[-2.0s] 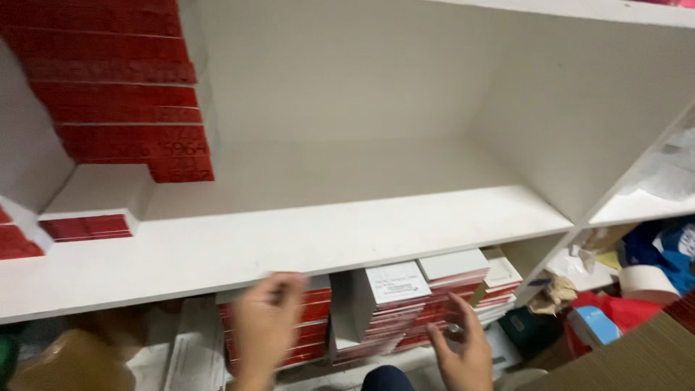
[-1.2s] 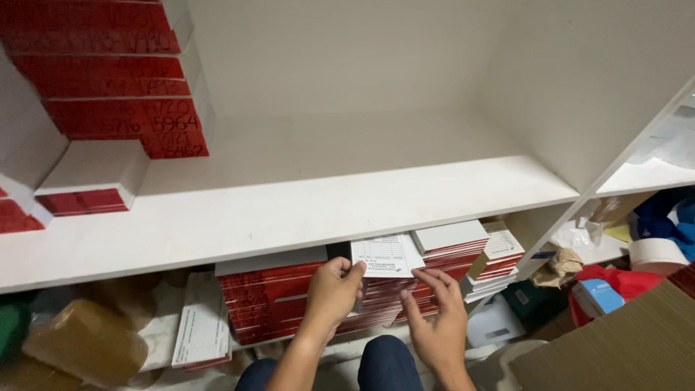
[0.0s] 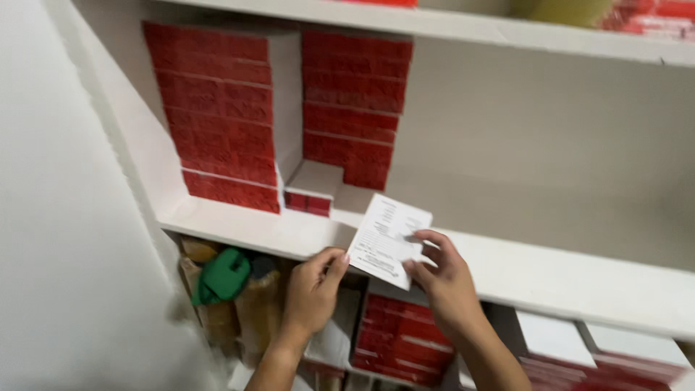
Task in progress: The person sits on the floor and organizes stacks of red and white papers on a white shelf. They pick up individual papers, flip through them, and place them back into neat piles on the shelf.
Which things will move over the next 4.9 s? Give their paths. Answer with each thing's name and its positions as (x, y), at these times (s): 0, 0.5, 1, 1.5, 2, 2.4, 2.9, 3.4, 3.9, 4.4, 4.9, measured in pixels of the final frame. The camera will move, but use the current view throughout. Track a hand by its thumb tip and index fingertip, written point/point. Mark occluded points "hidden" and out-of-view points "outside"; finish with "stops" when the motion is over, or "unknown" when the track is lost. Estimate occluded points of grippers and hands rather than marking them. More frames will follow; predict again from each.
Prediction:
white printed booklet with red spine: (389, 240) (320, 180) stops
plain white booklet with red spine: (554, 338) (554, 338) (554, 338) (554, 338) (554, 338) (554, 338) (554, 338) (558, 337) (553, 344) (474, 316) (360, 188)
left hand: (346, 256)/(353, 264) (314, 272)/(312, 240) (314, 271)/(310, 239) (314, 270)/(310, 238) (312, 271)/(312, 240) (336, 273)/(323, 251) (509, 344)/(510, 335) (531, 331)/(517, 336) (517, 343)/(515, 366) (433, 309)/(434, 331) (316, 247)/(306, 233)
right hand: (407, 262)/(414, 237) (322, 187)/(336, 182) (317, 198)/(316, 190) (318, 198)/(315, 189) (321, 198)/(323, 183) (445, 306)/(450, 281) outside/(619, 378) outside/(592, 363) (614, 381)/(588, 362) (473, 356)/(493, 308) (362, 214)/(370, 183)

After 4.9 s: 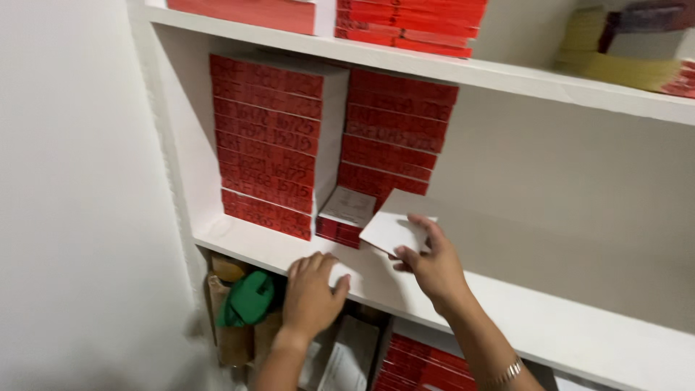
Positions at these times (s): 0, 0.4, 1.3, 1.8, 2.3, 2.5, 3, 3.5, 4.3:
plain white booklet with red spine: (397, 223) (345, 208) (348, 203) (352, 207) stops
left hand: (346, 277)/(337, 261) (346, 277)/(336, 261) (348, 279)/(338, 261) (347, 279)/(339, 263) (356, 292)/(348, 282) (439, 339)/(433, 328) outside outside outside
right hand: (398, 249)/(406, 218) (354, 226)/(361, 221) (348, 226)/(352, 215) (369, 245)/(379, 223) outside outside outside outside unknown

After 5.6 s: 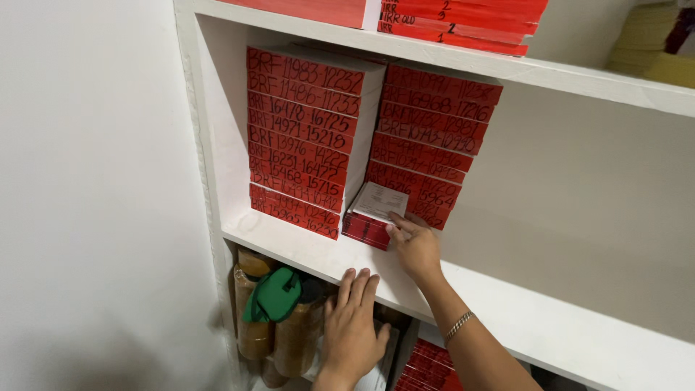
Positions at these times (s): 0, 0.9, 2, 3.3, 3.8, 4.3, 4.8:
white printed booklet with red spine: outside outside outside outside (457, 256) (379, 208) (378, 204)
left hand: (388, 326)/(377, 279) (386, 325)/(375, 279) outside outside (388, 298)/(380, 274) (384, 301)/(372, 275) (384, 301)/(372, 276)
right hand: (389, 225)/(388, 216) (440, 285)/(445, 258) outside outside (484, 278)/(478, 248) (387, 233)/(401, 215) (384, 226)/(383, 218)

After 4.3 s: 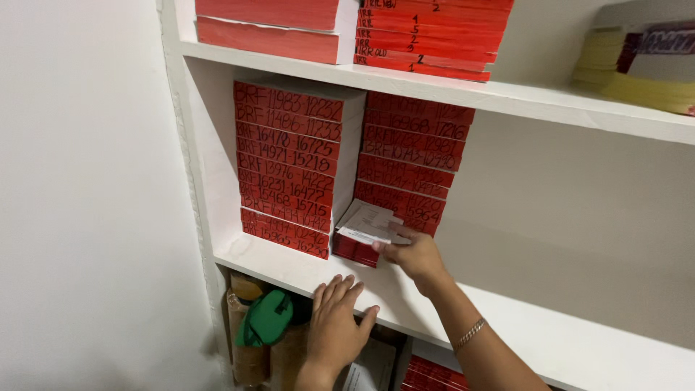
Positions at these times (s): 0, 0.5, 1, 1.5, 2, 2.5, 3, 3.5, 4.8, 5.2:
left hand: (376, 310)/(363, 286) (376, 310)/(363, 286) (376, 311)/(363, 286) (375, 311)/(363, 287) (375, 310)/(364, 286) (374, 310)/(362, 287) (374, 311)/(363, 287) (471, 354)/(471, 346) outside outside
right hand: (375, 244)/(389, 227) (373, 238)/(373, 231) (370, 241)/(375, 228) (370, 239)/(374, 231) (376, 249)/(379, 228) (385, 247)/(388, 230) (410, 270)/(417, 249) outside outside outside

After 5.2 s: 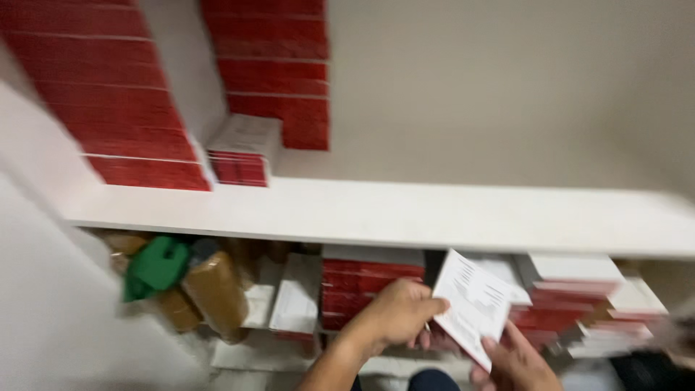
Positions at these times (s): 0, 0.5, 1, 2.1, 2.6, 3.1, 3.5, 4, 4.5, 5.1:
white printed booklet with red spine: (471, 306) (333, 188) (252, 138) (245, 131) (249, 136) stops
white printed booklet with red spine: (504, 276) (504, 276) (504, 276) (504, 276) (504, 276) (504, 276) (504, 276) (504, 276) (497, 281) (500, 291)
left hand: (445, 302)/(445, 318) (265, 225)/(262, 214) (264, 227)/(259, 215) (261, 227)/(257, 216) (263, 230)/(259, 219) (362, 251)/(363, 246) (468, 308)/(473, 290) (481, 309)/(479, 286) (470, 296)/(473, 294) (476, 287)/(479, 285)
right hand: (484, 338)/(477, 313) (348, 215)/(347, 200) (269, 151)/(275, 141) (256, 147)/(260, 142) (348, 205)/(350, 181) (531, 325)/(544, 302) (519, 345)/(543, 312) (508, 346)/(535, 309) (530, 338)/(545, 316) (537, 326)/(530, 304)

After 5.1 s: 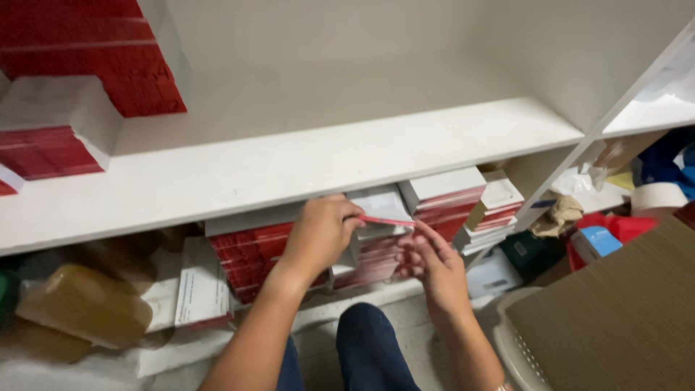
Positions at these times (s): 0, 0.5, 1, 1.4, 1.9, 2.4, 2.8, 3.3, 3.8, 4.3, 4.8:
white printed booklet with red spine: (383, 217) (334, 210) (110, 110) (35, 100) (33, 96) (35, 95) (44, 98) stops
white printed booklet with red spine: (379, 201) (379, 201) (379, 201) (379, 201) (379, 201) (379, 201) (379, 201) (379, 201) (379, 201) (379, 201) (381, 217)
left hand: (361, 219)/(364, 217) (282, 234)/(285, 222) (115, 218)/(96, 199) (114, 220)/(91, 202) (113, 221)/(90, 201) (112, 221)/(90, 202) (111, 219)/(91, 201) (238, 224)/(242, 219) (378, 250)/(379, 236) (375, 240)/(372, 219) (364, 237)/(360, 240)
right hand: (418, 239)/(413, 221) (362, 231)/(384, 176) (137, 121)/(159, 84) (37, 122)/(86, 108) (49, 126)/(64, 116) (49, 126)/(60, 114) (156, 153)/(152, 119) (427, 243)/(439, 220) (411, 253)/(426, 229) (406, 252)/(417, 224) (434, 236)/(417, 235)

